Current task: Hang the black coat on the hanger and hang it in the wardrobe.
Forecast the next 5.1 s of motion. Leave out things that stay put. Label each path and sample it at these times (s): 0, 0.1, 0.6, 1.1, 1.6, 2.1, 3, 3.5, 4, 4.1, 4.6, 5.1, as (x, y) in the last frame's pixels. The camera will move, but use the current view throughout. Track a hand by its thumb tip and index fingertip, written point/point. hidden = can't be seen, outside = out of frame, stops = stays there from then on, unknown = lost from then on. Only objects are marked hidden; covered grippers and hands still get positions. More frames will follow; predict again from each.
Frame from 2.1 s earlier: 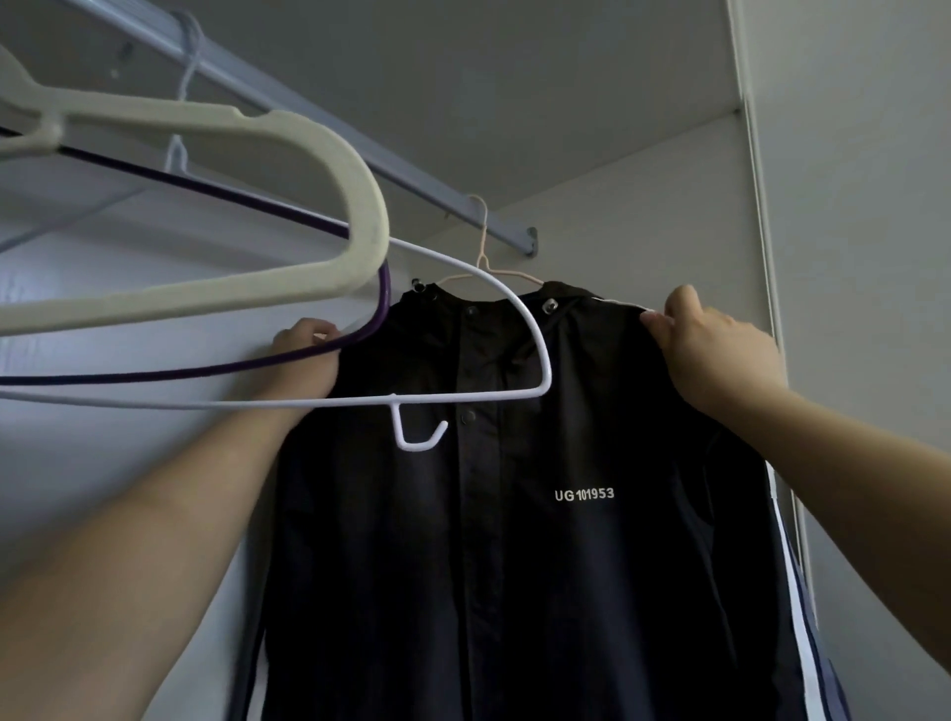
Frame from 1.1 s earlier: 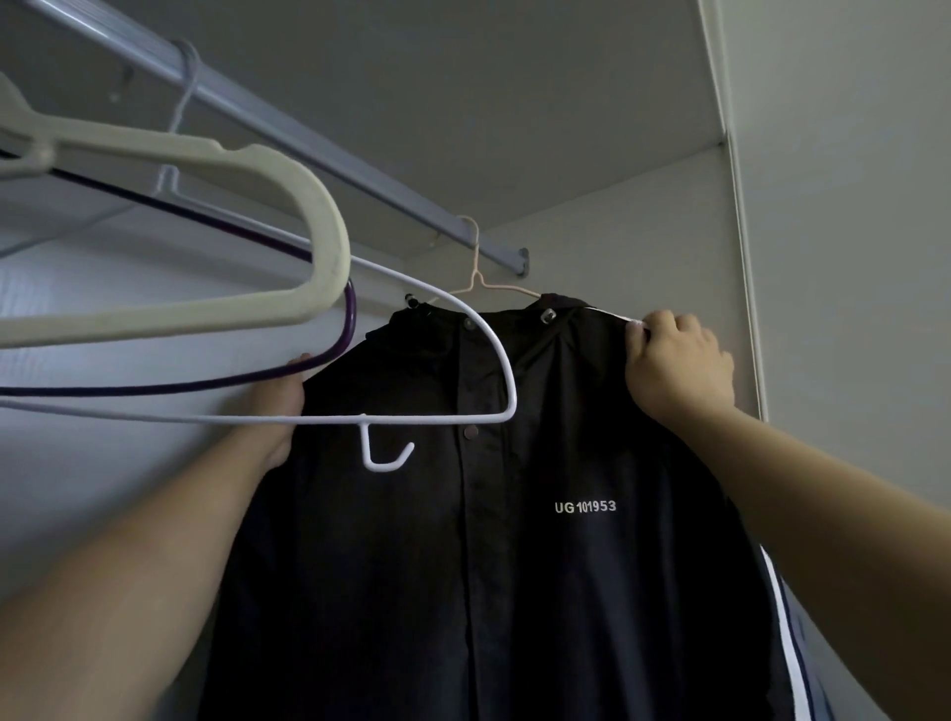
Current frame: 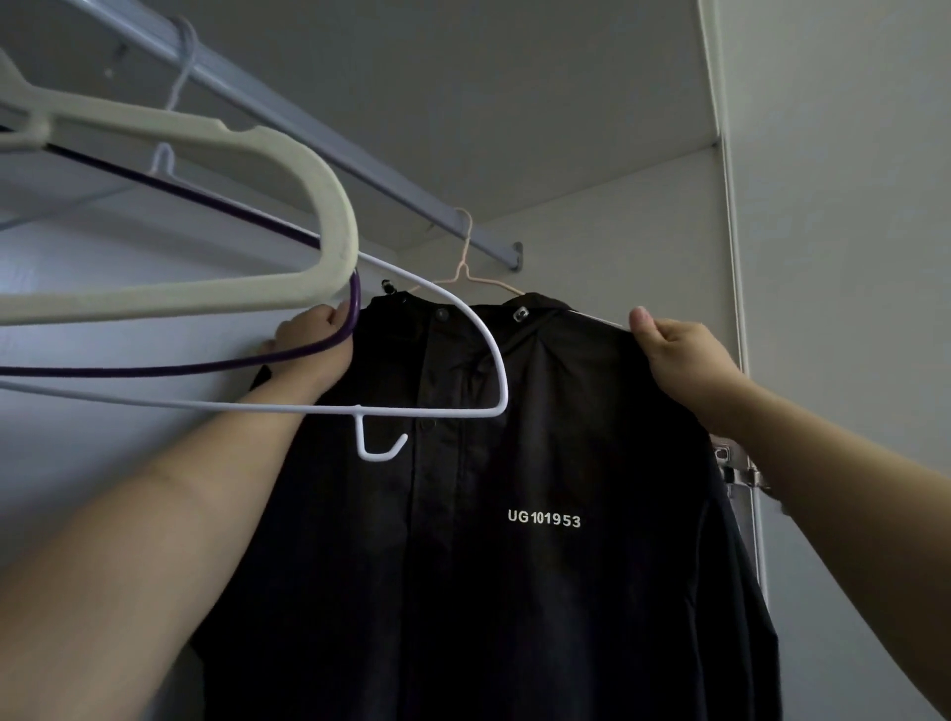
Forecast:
black coat with white stripes: (483, 520) (480, 518) (473, 482) (480, 471) (464, 476) (452, 466) (457, 463) (455, 464) (462, 469) (463, 470) (454, 471) (467, 488)
left hand: (339, 303)/(339, 335) (345, 304)/(347, 322) (412, 288)/(404, 315) (416, 296)/(405, 321) (347, 280)/(385, 287) (337, 291)/(351, 294) (398, 290)/(415, 262) (367, 285)/(375, 261) (379, 293)/(375, 291) (372, 278)/(363, 272) (351, 272)/(359, 269) (323, 288)/(319, 335)
right hand: (635, 311)/(646, 366) (628, 313)/(641, 361) (534, 271)/(546, 297) (533, 285)/(516, 265) (530, 291)/(537, 294) (525, 262)/(523, 273) (515, 272)/(526, 281) (522, 288)/(523, 288) (533, 314)/(542, 323) (540, 320)/(547, 332) (545, 302)/(550, 314) (528, 287)/(539, 319)

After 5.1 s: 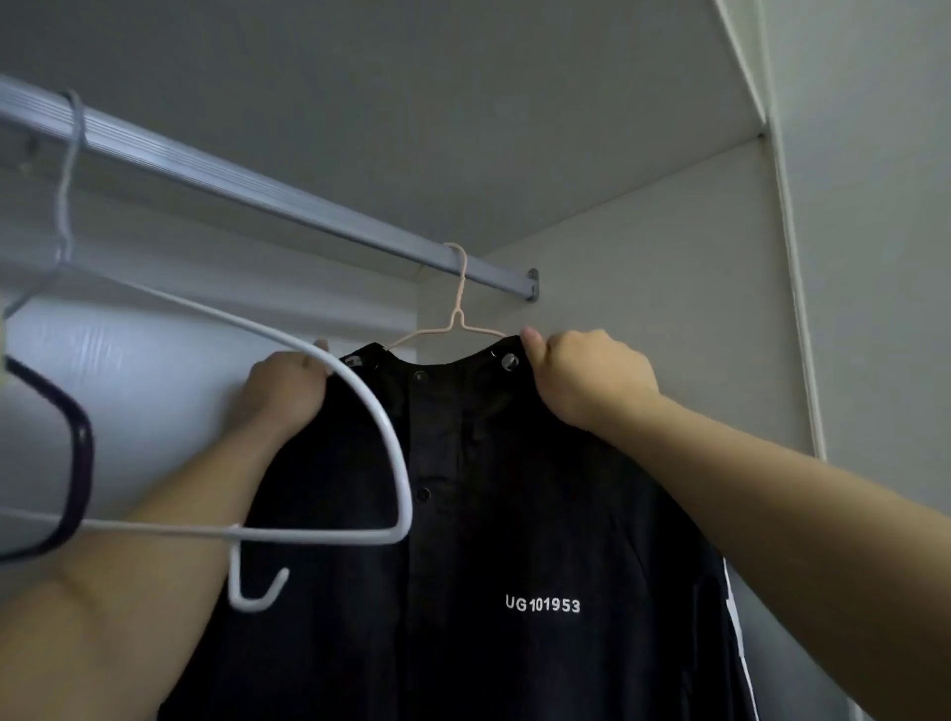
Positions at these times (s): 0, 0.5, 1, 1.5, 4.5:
black coat with white stripes: (468, 565) (474, 600) (470, 630) (512, 624) outside
white wire hanger: (111, 409) (111, 409) (111, 409) (111, 409) outside
left hand: (316, 340)/(317, 389) (249, 383)/(265, 437) (287, 418)/(278, 425) (444, 419)/(412, 385) outside
right hand: (530, 329)/(549, 364) (639, 364)/(659, 390) (649, 377)/(683, 422) (660, 389)/(683, 425) unknown

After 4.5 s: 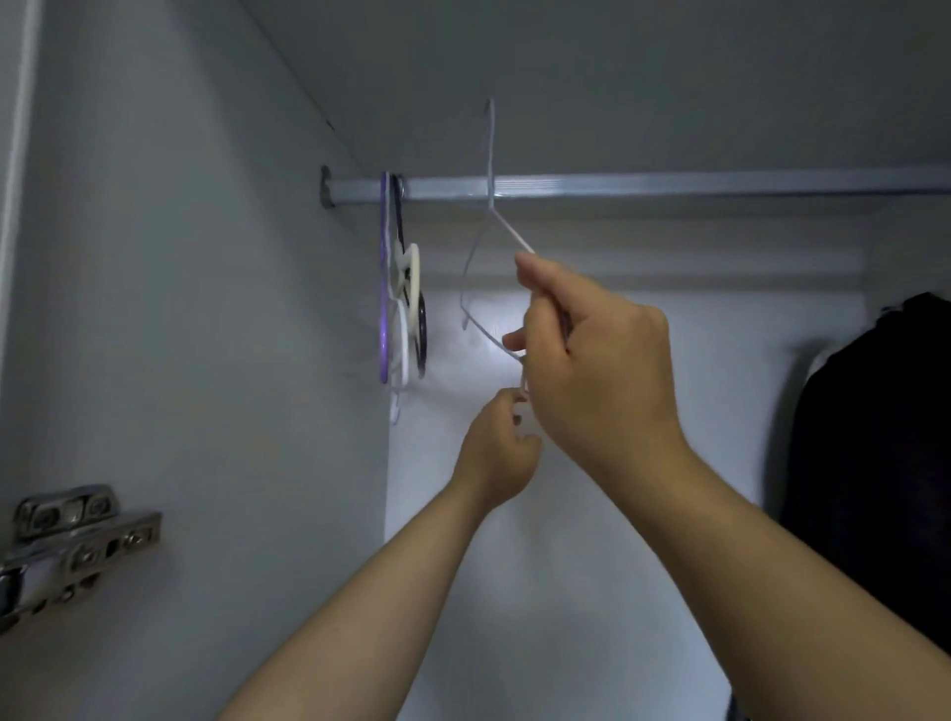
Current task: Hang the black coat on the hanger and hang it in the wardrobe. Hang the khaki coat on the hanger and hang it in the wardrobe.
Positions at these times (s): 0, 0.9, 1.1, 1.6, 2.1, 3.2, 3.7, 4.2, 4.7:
white wire hanger: (498, 282) (728, 305) (831, 342) outside hidden hidden hidden hidden hidden
left hand: (539, 430)/(533, 401) (674, 336)/(686, 327) (735, 371)/(757, 354) outside unknown
right hand: (552, 291)/(527, 250) (940, 417)/(946, 349) outside outside unknown

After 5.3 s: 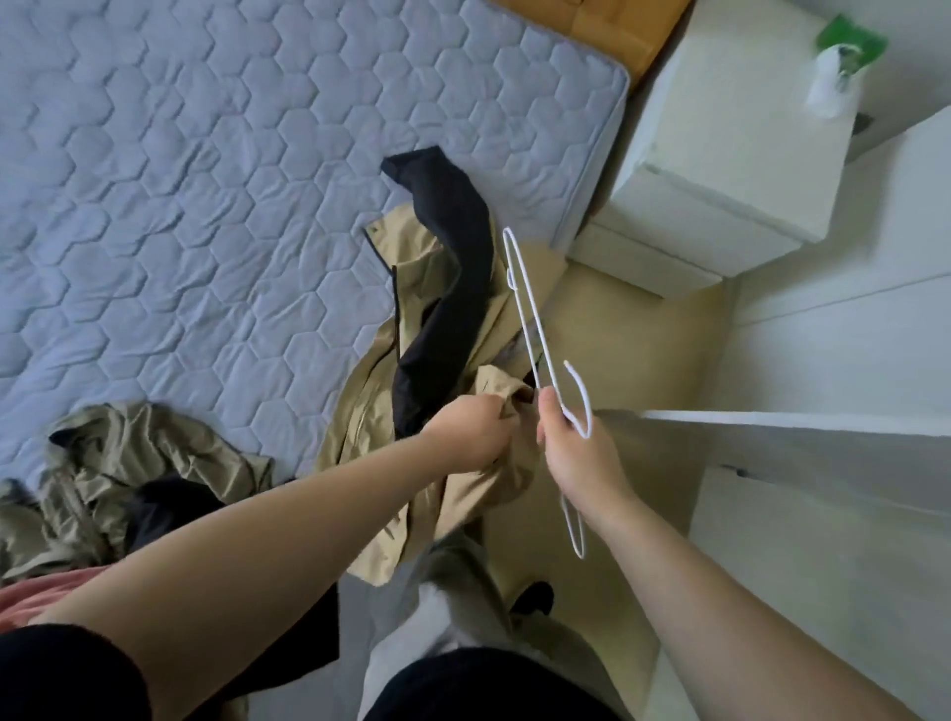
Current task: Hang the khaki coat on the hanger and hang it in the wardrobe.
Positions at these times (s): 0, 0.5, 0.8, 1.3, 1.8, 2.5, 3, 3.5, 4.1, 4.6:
white wire hanger: (545, 387) (743, 429) (947, 460) outside hidden hidden hidden hidden hidden hidden
khaki coat with dark sleeves: (438, 372) (555, 402) (677, 420) (889, 405) outside outside outside outside outside outside
left hand: (512, 413)/(503, 435) (711, 342)/(716, 344) outside unknown
right hand: (548, 387)/(541, 448) (638, 510)/(700, 480) (696, 541)/(785, 481) outside unknown

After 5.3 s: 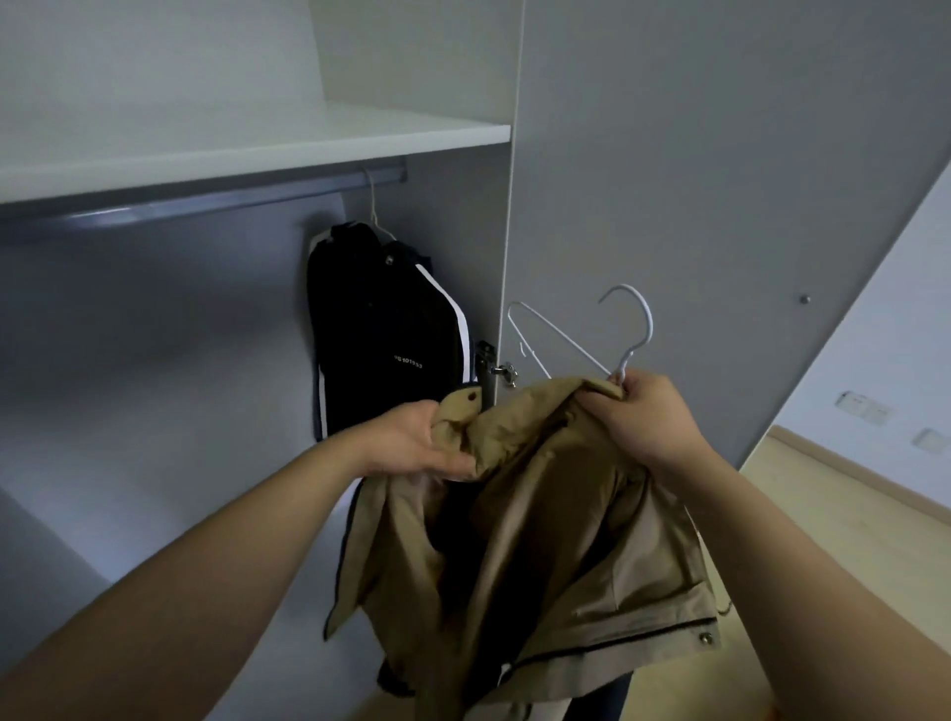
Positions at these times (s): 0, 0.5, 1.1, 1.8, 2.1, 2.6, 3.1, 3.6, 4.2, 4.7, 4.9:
white wire hanger: (594, 375) (577, 466) (509, 488) (483, 509) (484, 522) (507, 526) (530, 545) (526, 530) (479, 550) (430, 545) (452, 519)
khaki coat with dark sleeves: (520, 550) (446, 558) (376, 569) (353, 573) (375, 568) (423, 540) (471, 574) (519, 594) (434, 550) (432, 584) (460, 582)
left hand: (475, 464)/(469, 446) (422, 400)/(427, 390) (318, 393)/(318, 396) (335, 397)/(322, 401) (328, 413)/(325, 398) (435, 419)/(440, 394) (512, 449)/(502, 415) (529, 454)/(489, 452) (487, 445)/(445, 452) (430, 456)/(435, 374) (472, 467)/(445, 387)
right hand: (581, 392)/(590, 409) (536, 473)/(577, 475) (520, 423)/(531, 466) (500, 450)/(519, 490) (498, 461)/(521, 503) (524, 460)/(517, 413) (517, 462)/(523, 480) (540, 455)/(509, 471) (471, 555)/(470, 509) (456, 399)/(457, 428) (437, 377)/(452, 412)

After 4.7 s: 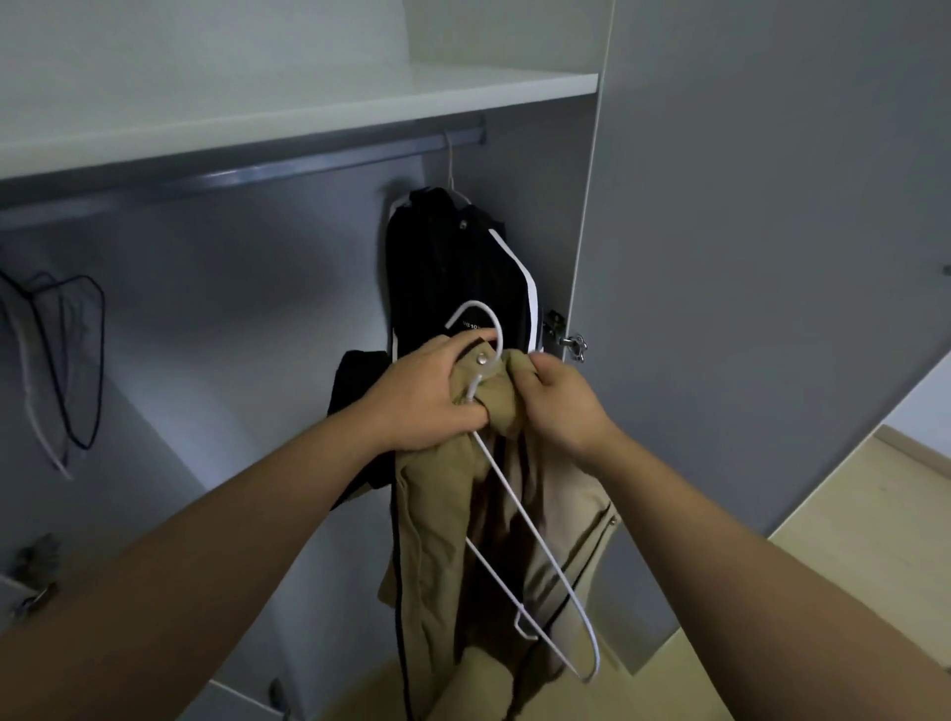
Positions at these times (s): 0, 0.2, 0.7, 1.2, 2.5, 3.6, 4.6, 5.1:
white wire hanger: (483, 498) (506, 477) (520, 459) (456, 443) (439, 367) (422, 301) (390, 259) (373, 217)
khaki coat with dark sleeves: (483, 535) (509, 536) (495, 510) (445, 480) (476, 461) (426, 401) (412, 349) (397, 315)
left hand: (489, 414)/(499, 335) (529, 428)/(508, 349) (513, 383)/(497, 381) (441, 378)/(426, 376) (466, 346)/(450, 329) (332, 333)/(337, 333) (350, 255)/(360, 289) (353, 256)/(352, 278)
right hand: (519, 362)/(517, 391) (500, 337)/(513, 373) (533, 455)/(569, 426) (573, 397)/(568, 411) (538, 386)/(540, 358) (456, 321)/(459, 316) (427, 255)/(428, 257) (408, 208)/(406, 210)

